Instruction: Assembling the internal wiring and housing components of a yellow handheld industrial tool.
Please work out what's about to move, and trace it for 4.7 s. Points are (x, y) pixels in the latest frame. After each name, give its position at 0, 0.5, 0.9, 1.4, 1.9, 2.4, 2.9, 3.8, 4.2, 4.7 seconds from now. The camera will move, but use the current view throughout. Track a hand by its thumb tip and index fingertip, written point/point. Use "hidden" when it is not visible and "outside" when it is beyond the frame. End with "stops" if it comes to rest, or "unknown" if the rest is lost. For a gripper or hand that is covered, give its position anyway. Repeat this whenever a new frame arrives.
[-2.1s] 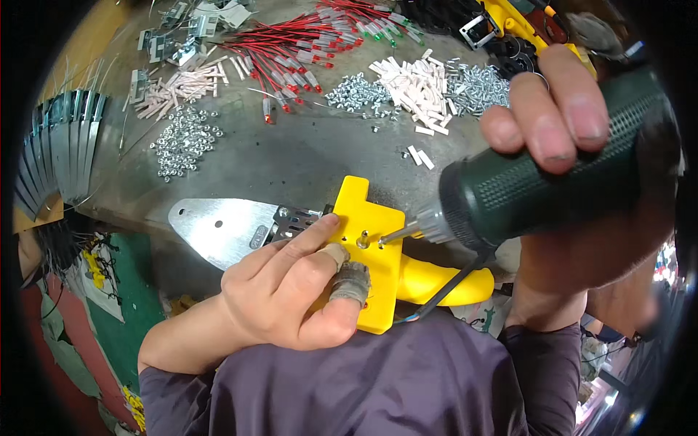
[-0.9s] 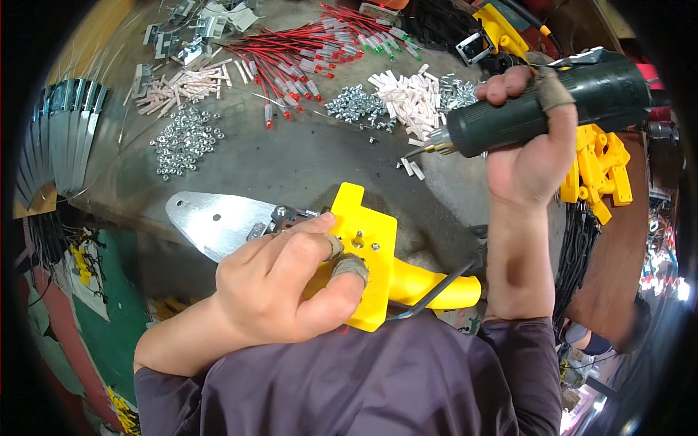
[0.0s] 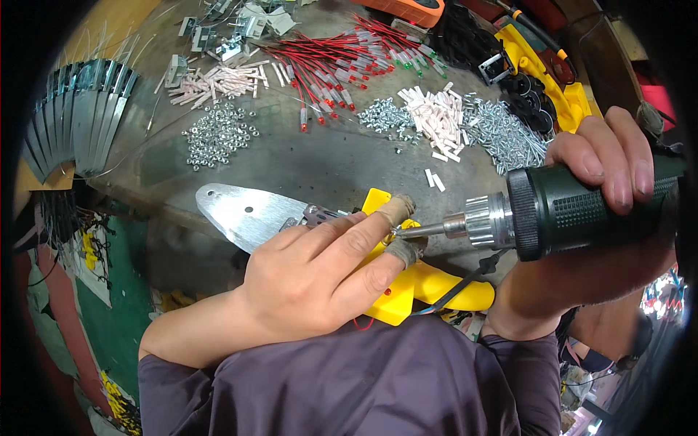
dark green electric screwdriver: (567, 209) (574, 212) (566, 191) (576, 187) (546, 176) (463, 128) (589, 165) (570, 265) stops
yellow tool body with metal heating plate: (382, 262) (384, 261) (385, 262) (384, 258) (378, 251) (374, 255) (379, 250) (377, 224) (408, 247) (426, 227)
black power cord with plug: (485, 267) (485, 267) (485, 267) (485, 267) (485, 267) (485, 267) (509, 252) (516, 234) (554, 248) (492, 247)
left hand: (370, 262)/(398, 242) (370, 265)/(400, 240) (366, 271)/(399, 245) (360, 270)/(395, 247) (364, 269)/(389, 283) (365, 276)/(388, 290) (346, 267)/(368, 260) (395, 199)/(376, 128) (399, 211)/(429, 183) (399, 237)/(421, 237)

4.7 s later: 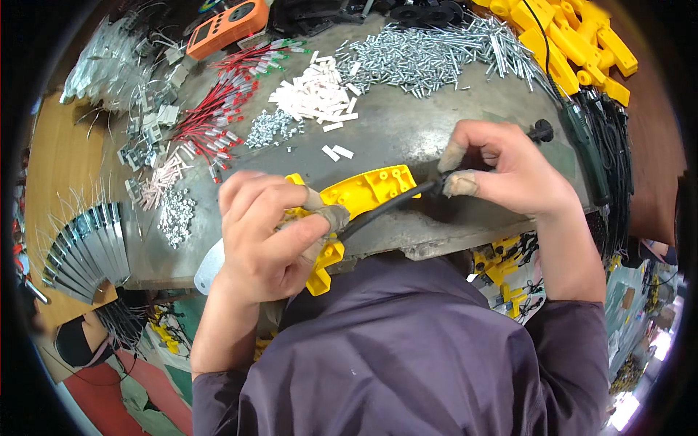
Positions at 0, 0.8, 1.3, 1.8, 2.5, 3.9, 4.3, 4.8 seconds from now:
yellow tool body with metal heating plate: (333, 207) (325, 209) (324, 209) (297, 199) (292, 206) (295, 210) (293, 210) (297, 216)
black power cord with plug: (447, 183) (464, 170) (477, 134) (470, 137) (490, 148) (501, 134) (475, 131) (463, 136)
left hand: (313, 229)/(323, 221) (303, 234)/(318, 212) (307, 229)/(325, 197) (308, 246)/(320, 219) (344, 258)/(347, 248) (357, 259)/(368, 249) (362, 255)/(376, 241) (373, 258)/(374, 244)
right hand: (447, 186)/(451, 165) (438, 187)/(440, 169) (416, 197)/(404, 152) (357, 219)/(343, 187) (369, 209)/(357, 183) (444, 192)/(437, 173) (450, 193)/(441, 181) (450, 201)/(439, 187)

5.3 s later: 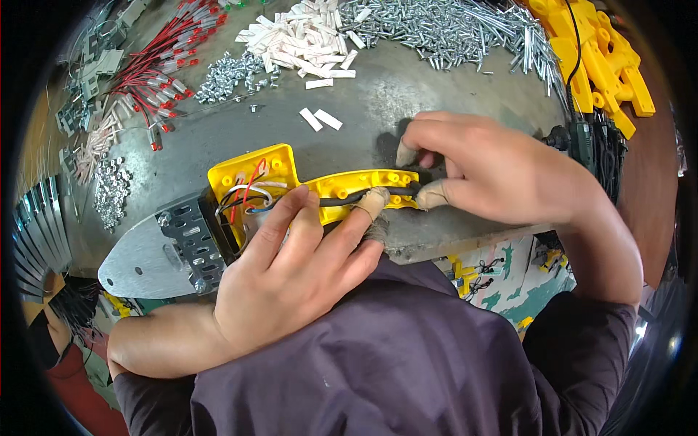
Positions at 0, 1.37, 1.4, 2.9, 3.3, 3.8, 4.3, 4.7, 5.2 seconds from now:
yellow tool body with metal heating plate: (256, 194) (284, 190) (284, 190) (286, 184) (274, 186) (251, 189) (275, 185) (277, 185) (263, 188)
yellow housing cover with handle: hidden hidden hidden hidden hidden hidden hidden (483, 347) (496, 143)
black power cord with plug: (431, 183) (505, 152) stops
left hand: (346, 253)/(352, 243) (347, 271)/(361, 233) (350, 271)/(361, 230) (347, 268)/(363, 232) (345, 277)/(355, 238) (331, 258)/(348, 237) (347, 258)/(364, 229) (354, 262)/(369, 232) (343, 258)/(364, 232)
right hand: (441, 188)/(427, 162) (334, 263)/(320, 182) (325, 272)/(314, 187) (339, 233)/(311, 159) (318, 253)/(267, 191) (574, 44)/(583, 31) (632, 92)/(636, 78) (505, 371)/(484, 330) (442, 172)/(438, 144)

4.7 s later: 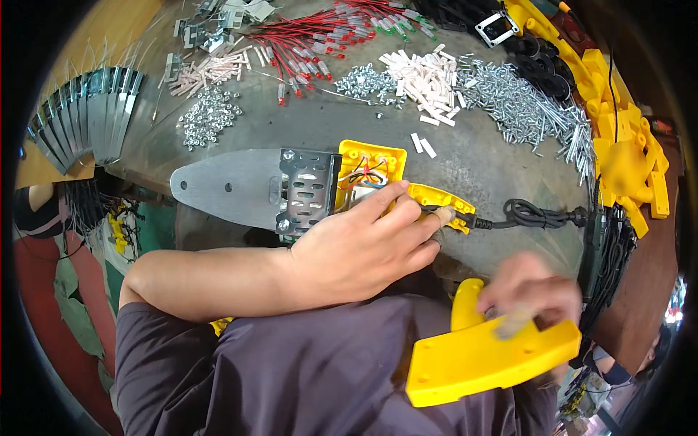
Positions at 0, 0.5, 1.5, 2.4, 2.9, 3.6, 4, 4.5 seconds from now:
yellow tool body with metal heating plate: (365, 180) (366, 178) (370, 179) (312, 188) (357, 197) (410, 216) stops
yellow housing cover with handle: (491, 354) (536, 206) (545, 269) (371, 205) (400, 209) (449, 209) stops
left hand: (406, 260)/(425, 242) (399, 255)/(421, 241) (402, 261)/(428, 242) (328, 210)/(343, 137) (372, 187)/(378, 113) (470, 104)/(487, 80) (464, 111)/(495, 95) (423, 161)/(443, 120)
right hand: (514, 362)/(502, 328) (493, 212)/(497, 192) (471, 235)/(484, 196) (398, 221)/(410, 189) (425, 226)/(436, 183) (540, 162)/(548, 140) (538, 148)/(548, 130) (483, 178)/(479, 157)

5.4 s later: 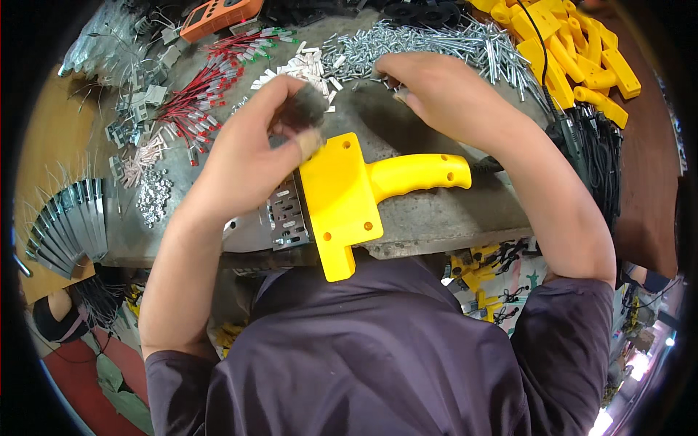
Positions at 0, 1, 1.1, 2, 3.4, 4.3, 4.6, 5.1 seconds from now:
yellow housing cover with handle: (347, 194) (347, 194) (347, 194) (347, 194) (347, 194) (347, 194) (347, 194) (341, 208)
long silver screw: hidden hidden hidden hidden hidden (514, 123) (416, 197) (381, 216)
long silver screw: hidden hidden hidden hidden (431, 133) (379, 131) (381, 135) hidden
left hand: (317, 137)/(313, 100) (305, 143)/(310, 98) (307, 182)/(303, 144) (317, 260)/(327, 215) (414, 130)/(415, 81) (382, 127)/(401, 89) (395, 129)/(415, 92) (379, 163)/(388, 148)
right hand: (404, 85)/(386, 70) (421, 104)/(397, 75) (412, 100)/(385, 76) (449, 194)/(445, 168) (457, 150)/(453, 123) (512, 125)/(529, 92) (422, 209)/(456, 168) (393, 243)/(390, 201)

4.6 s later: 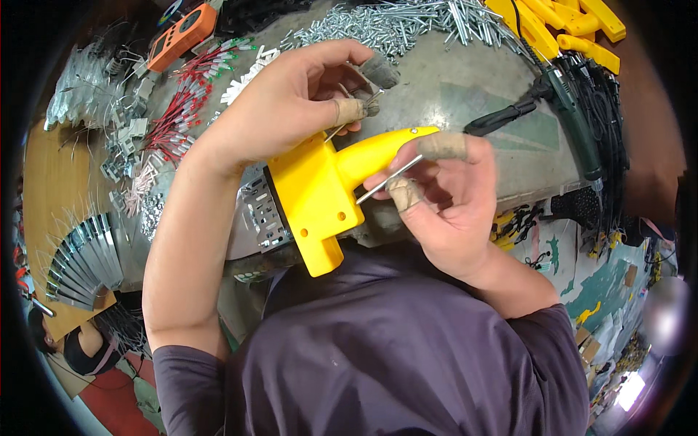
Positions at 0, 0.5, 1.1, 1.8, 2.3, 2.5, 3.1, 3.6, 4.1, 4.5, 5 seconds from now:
dark green electric screwdriver: (574, 129) (574, 129) (574, 129) (626, 122) (561, 186) (548, 188) (573, 202) (532, 161) (508, 248) outside outside
yellow tool body with metal heating plate: (265, 213) (263, 219) (281, 241) (277, 237) (277, 238) (276, 237) (280, 234) (277, 239) (275, 233) (286, 221) (279, 235)
long silver screw: (389, 179) (363, 204) hidden hidden hidden hidden hidden hidden hidden hidden hidden
left hand: (359, 113)/(375, 71) (353, 150)/(361, 133) (302, 216)/(284, 125) (302, 206)/(276, 128) (300, 204)/(278, 123) (301, 199)/(280, 125) (307, 188)/(279, 120) (307, 188)/(280, 130) (305, 181)/(289, 120) (325, 162)/(292, 106) (324, 167)/(299, 109)
right hand: (399, 190)/(426, 141) (380, 229)/(369, 187) (399, 299)/(375, 206) (614, 126)/(608, 91) (578, 233)/(525, 163) (570, 200)/(507, 131) (597, 258)/(537, 158) (596, 230)/(521, 117) (601, 279)/(477, 72) outside/(324, 343) (351, 421)/(283, 244)

